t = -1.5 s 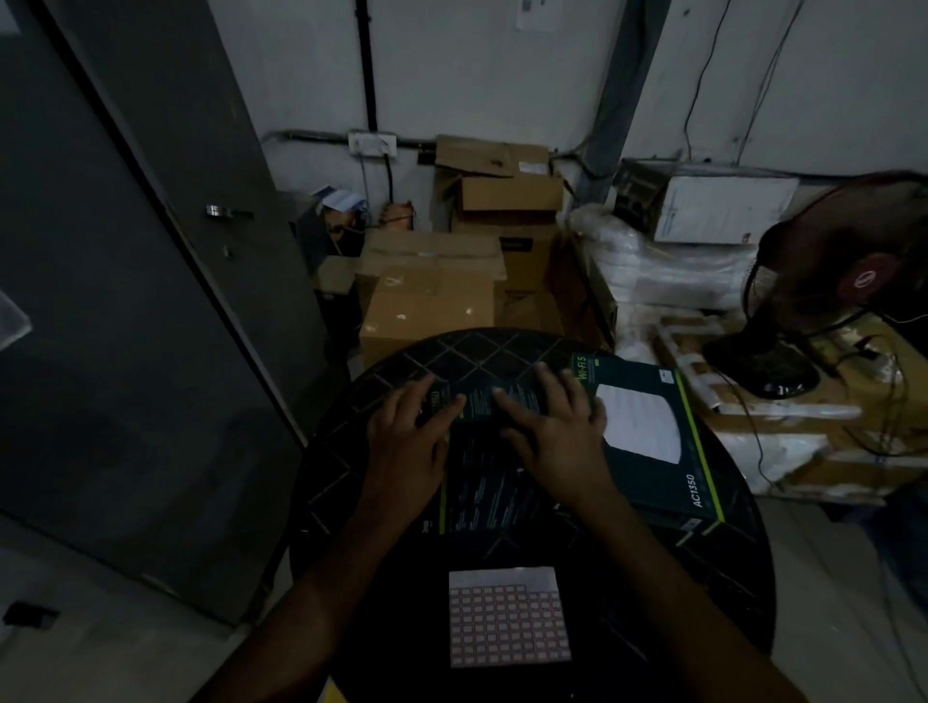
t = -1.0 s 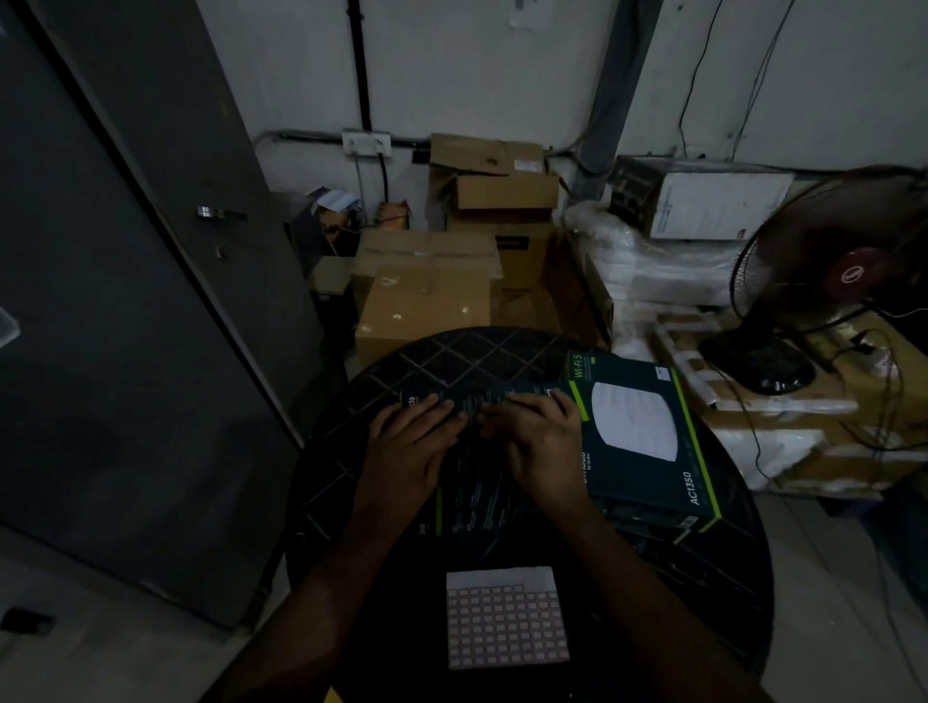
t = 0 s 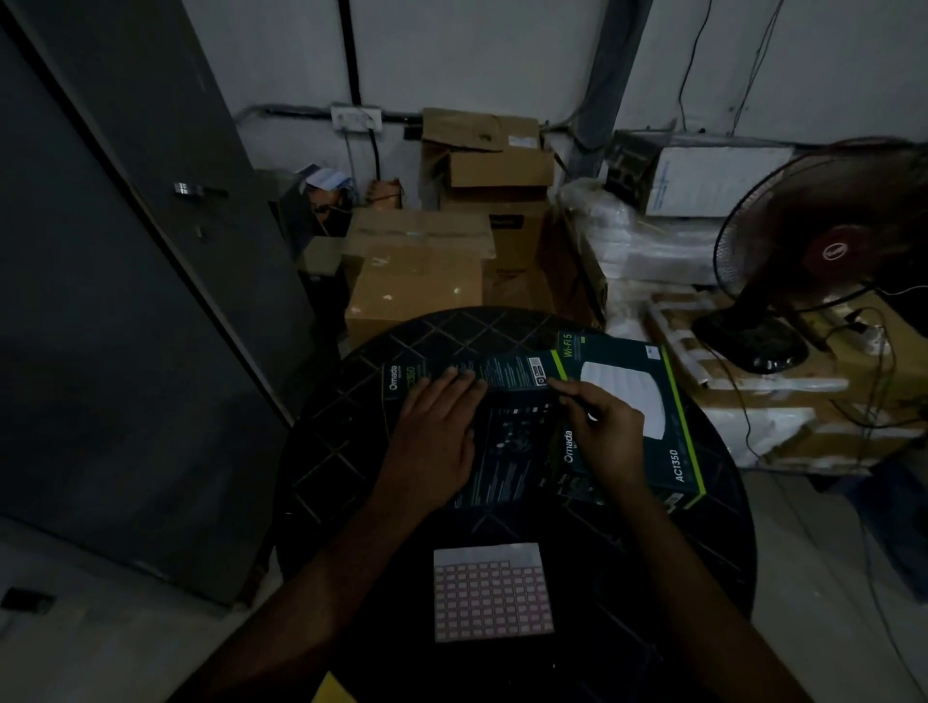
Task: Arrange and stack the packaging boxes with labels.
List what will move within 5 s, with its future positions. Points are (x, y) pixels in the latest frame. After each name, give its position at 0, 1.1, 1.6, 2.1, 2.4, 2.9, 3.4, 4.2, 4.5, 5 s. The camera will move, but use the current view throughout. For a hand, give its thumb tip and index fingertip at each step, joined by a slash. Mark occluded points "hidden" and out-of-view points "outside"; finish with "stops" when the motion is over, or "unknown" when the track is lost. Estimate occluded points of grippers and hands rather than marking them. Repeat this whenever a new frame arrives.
dark green Omada Wi-Fi box: (486, 423) (482, 428) (478, 408) (473, 393) (473, 389) (475, 389) (475, 389) (474, 387) (474, 387) (480, 420)
sheet of red-bordered labels: (492, 593) (488, 581) (482, 505) (470, 487) (460, 483) (462, 485) (461, 485) (471, 483) (473, 486) (499, 555)
small red-bordered label sticker: hidden hidden hidden hidden hidden hidden hidden hidden (513, 450) (525, 526)
left hand: (468, 432)/(481, 380) (478, 446)/(489, 409) (487, 468)/(489, 437) (481, 443)/(479, 442) (486, 441)/(481, 441) (482, 442)/(489, 430) (486, 443)/(479, 449) (483, 438)/(487, 429) (479, 452)/(483, 435) (481, 429)/(481, 369)
right hand: (567, 401)/(557, 376) (504, 563)/(510, 549) (503, 488)/(507, 452) (504, 455)/(527, 420) (488, 454)/(504, 428) (487, 450)/(497, 431) (490, 448)/(493, 437) (521, 439)/(516, 441) (521, 456)/(516, 458) (526, 531)/(528, 543)

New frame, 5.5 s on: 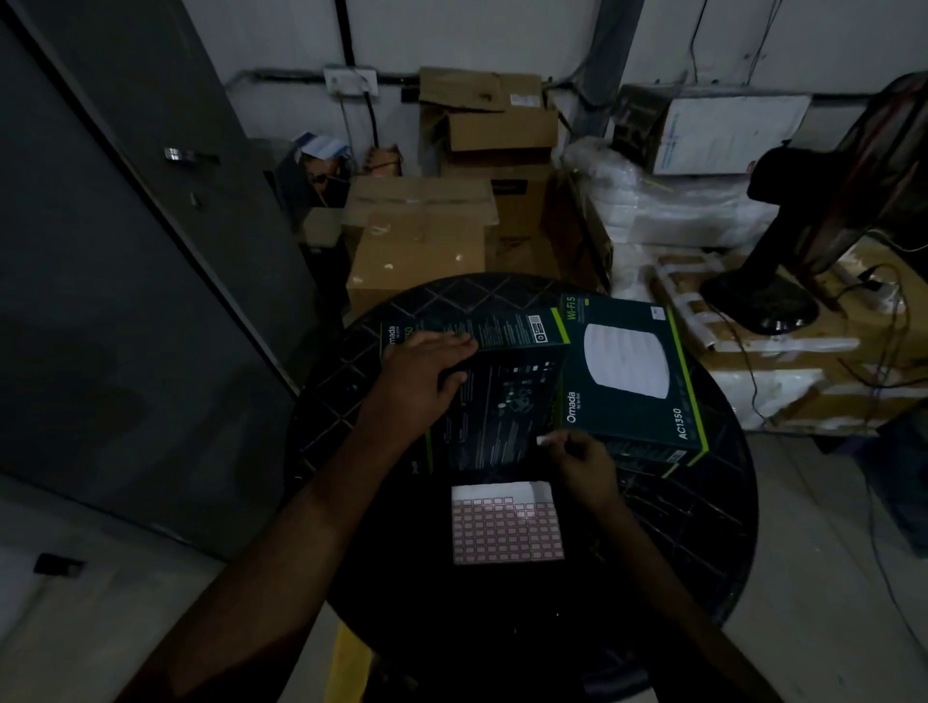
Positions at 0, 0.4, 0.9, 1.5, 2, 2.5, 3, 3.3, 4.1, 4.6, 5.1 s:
dark green Omada Wi-Fi box: (478, 388) (473, 390) (472, 387) (470, 388) (470, 387) (473, 386) (475, 388) (477, 388) (407, 394) (417, 405) (430, 395)
small red-bordered label sticker: (539, 439) (493, 346) (490, 346) (486, 345) (486, 344) (485, 344) (485, 343) (485, 343) hidden hidden hidden
left hand: (462, 375)/(473, 342) (446, 364)/(469, 347) (449, 382)/(468, 346) (450, 378)/(468, 346) (448, 382)/(468, 341) (449, 385)/(469, 344) (429, 401)/(452, 334) (426, 416)/(424, 343) (379, 377)/(385, 296) (409, 432)/(427, 346) (399, 415)/(399, 345)
right hand: (545, 441)/(542, 449) (507, 345)/(499, 350) (495, 349)/(500, 345) (490, 348)/(484, 340) (487, 349)/(488, 342) (483, 352)/(484, 349) (543, 352)/(540, 331) (524, 394)/(550, 315) (463, 423)/(455, 339) (439, 412)/(427, 333) (499, 387)/(493, 329)

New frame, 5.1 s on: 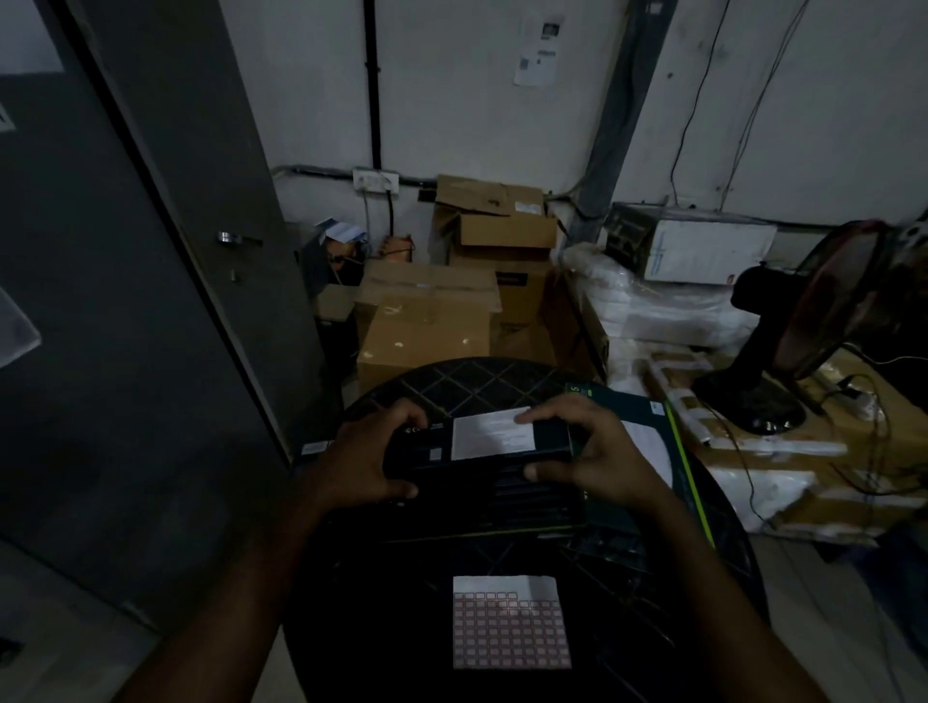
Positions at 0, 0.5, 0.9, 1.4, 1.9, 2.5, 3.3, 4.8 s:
dark green Omada Wi-Fi box: (457, 478) (476, 472) (481, 473) (479, 475) (482, 471) (501, 464) (500, 476) (508, 439)
sheet of red-bordered labels: (509, 623) (509, 623) (509, 623) (509, 623) (509, 623) (509, 623) (509, 631) (527, 521)
left hand: (424, 496)/(429, 427) (462, 459)/(443, 375) (439, 464)/(444, 414) (459, 494)/(458, 418) (417, 477)/(451, 421) (490, 494)/(497, 420) (479, 521)/(500, 432) (511, 502)/(504, 497)
right hand: (524, 475)/(520, 419) (525, 477)/(529, 392) (502, 468)/(482, 407) (476, 463)/(466, 433) (548, 454)/(547, 436) (543, 530)/(554, 469) (527, 643)/(546, 593) (555, 477)/(563, 420)

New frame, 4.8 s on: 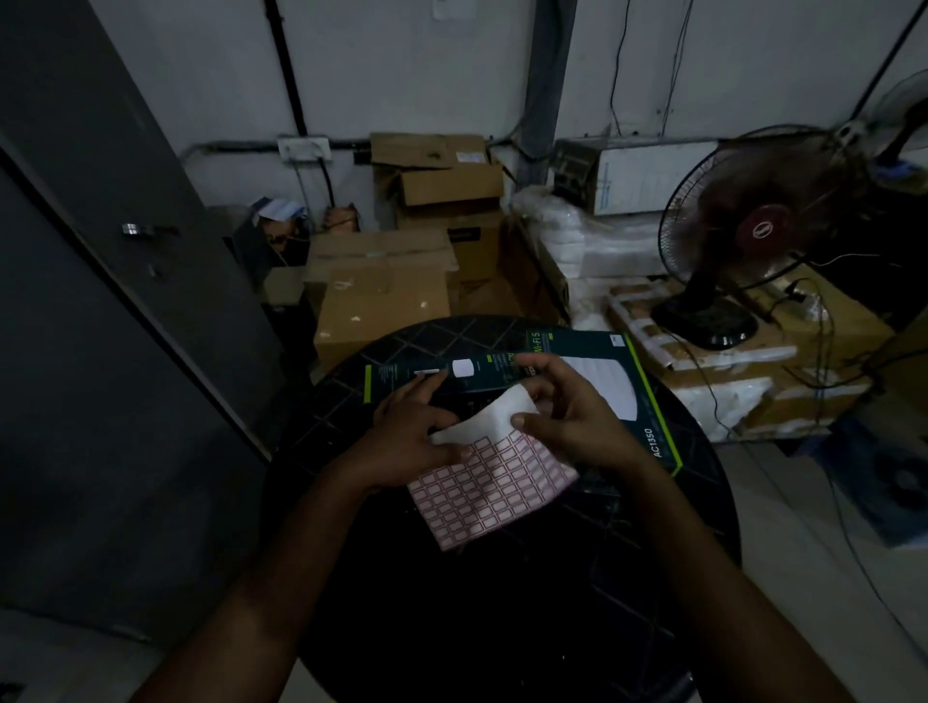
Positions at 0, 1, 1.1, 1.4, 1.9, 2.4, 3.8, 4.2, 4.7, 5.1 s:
dark green Omada Wi-Fi box: (461, 394) (455, 394) (454, 396) (455, 399) (461, 407) (460, 429) (450, 430) stops
sheet of red-bordered labels: (489, 471) (456, 472) (449, 467) (467, 475) (481, 495) (496, 568) (488, 574) stops
left hand: (473, 455)/(465, 452) (470, 439)/(465, 438) (471, 442)/(463, 444) (471, 448)/(464, 448) (465, 459)/(464, 444) (461, 463)/(451, 450) (452, 419)/(448, 399) (456, 411)/(451, 389) (456, 411)/(452, 388) (456, 396)/(451, 384)
right hand: (513, 424)/(515, 365) (492, 432)/(487, 441) (491, 427)/(490, 434) (489, 458)/(496, 453) (516, 480)/(512, 480) (516, 547)/(516, 549) (464, 400)/(461, 382) (460, 392)/(454, 376) (463, 393)/(458, 377) (462, 386)/(462, 378)

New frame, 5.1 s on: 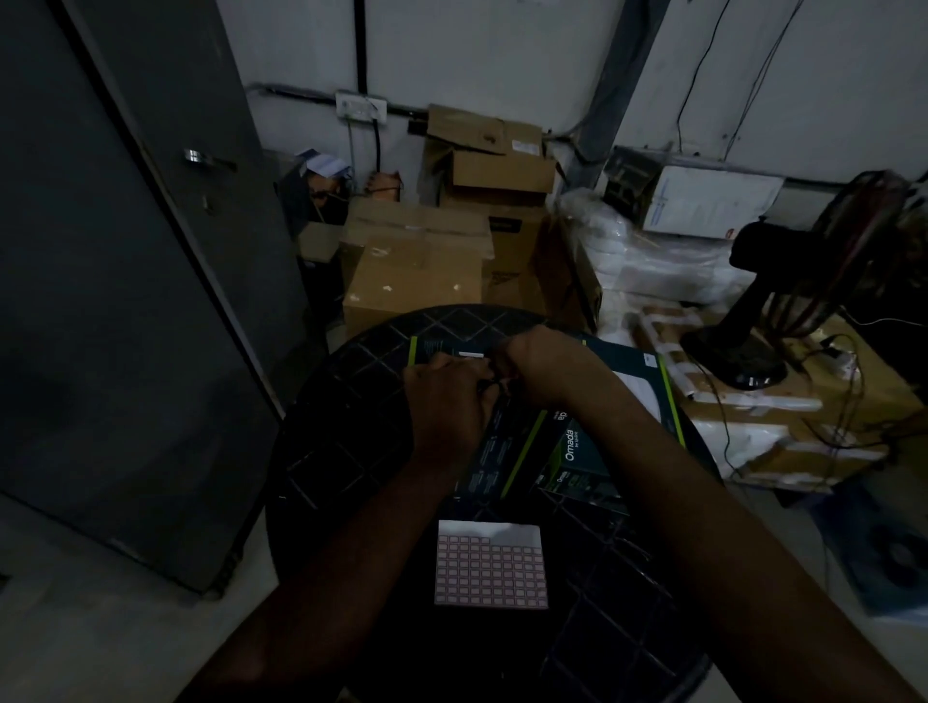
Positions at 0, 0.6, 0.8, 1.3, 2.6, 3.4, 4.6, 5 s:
dark green Omada Wi-Fi box: (490, 415) (490, 415) (489, 416) (487, 418) (491, 419) (489, 422) (458, 420) (465, 424)
small red-bordered label sticker: hidden (500, 385) hidden hidden hidden (505, 392) (458, 346) (485, 303)
left hand: (499, 386)/(495, 373) (495, 399)/(494, 377) (494, 401)/(491, 369) (496, 404)/(491, 374) (495, 401)/(491, 377) (457, 402)/(467, 380) (367, 390)/(361, 362) (393, 414)/(389, 388)
right hand: (508, 378)/(507, 369) (513, 383)/(515, 383) (509, 375)/(517, 370) (511, 376)/(516, 368) (512, 393)/(505, 385) (548, 404)/(553, 388) (518, 433)/(526, 395) (538, 394)/(547, 369)

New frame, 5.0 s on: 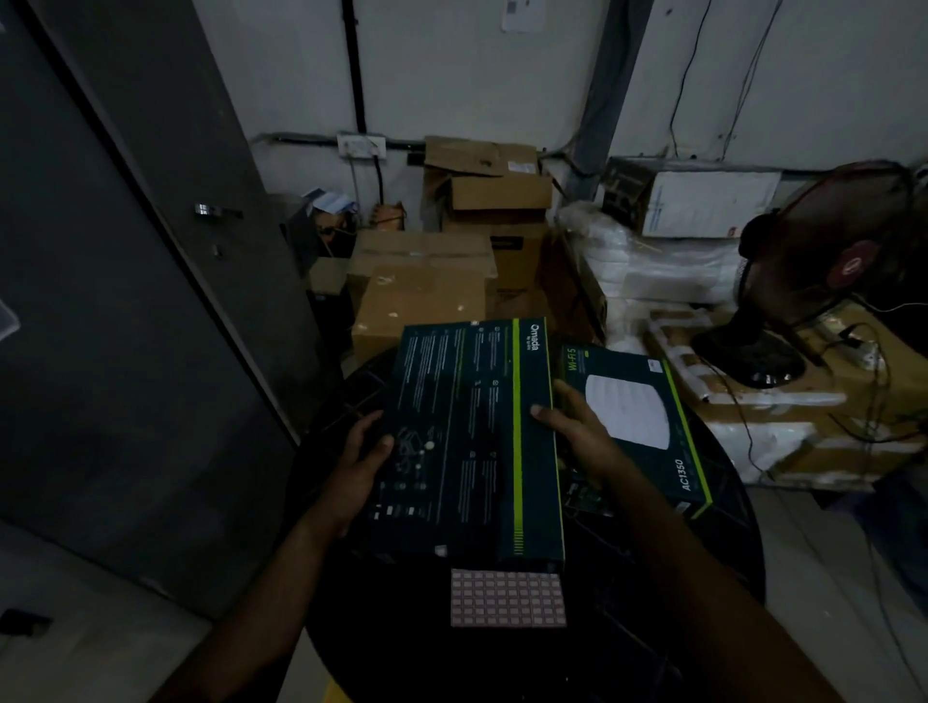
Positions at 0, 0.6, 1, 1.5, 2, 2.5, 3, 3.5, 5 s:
dark green Omada Wi-Fi box: (464, 442) (447, 440) (459, 421) (453, 425) (445, 433) (427, 444) (417, 423) (464, 421) (639, 392)
left hand: (393, 437)/(389, 412) (406, 451)/(397, 436) (377, 463)/(397, 443) (405, 447)/(383, 417) (436, 400)/(456, 353) (410, 442)/(425, 378) (462, 417)/(486, 348) (421, 346)/(412, 307) (619, 420)/(599, 378)
right hand: (532, 407)/(541, 383) (534, 468)/(532, 403) (542, 450)/(541, 397) (534, 439)/(543, 389) (474, 431)/(492, 398) (509, 476)/(510, 405) (487, 400)/(497, 330) (543, 403)/(575, 359) (665, 424)/(671, 395)

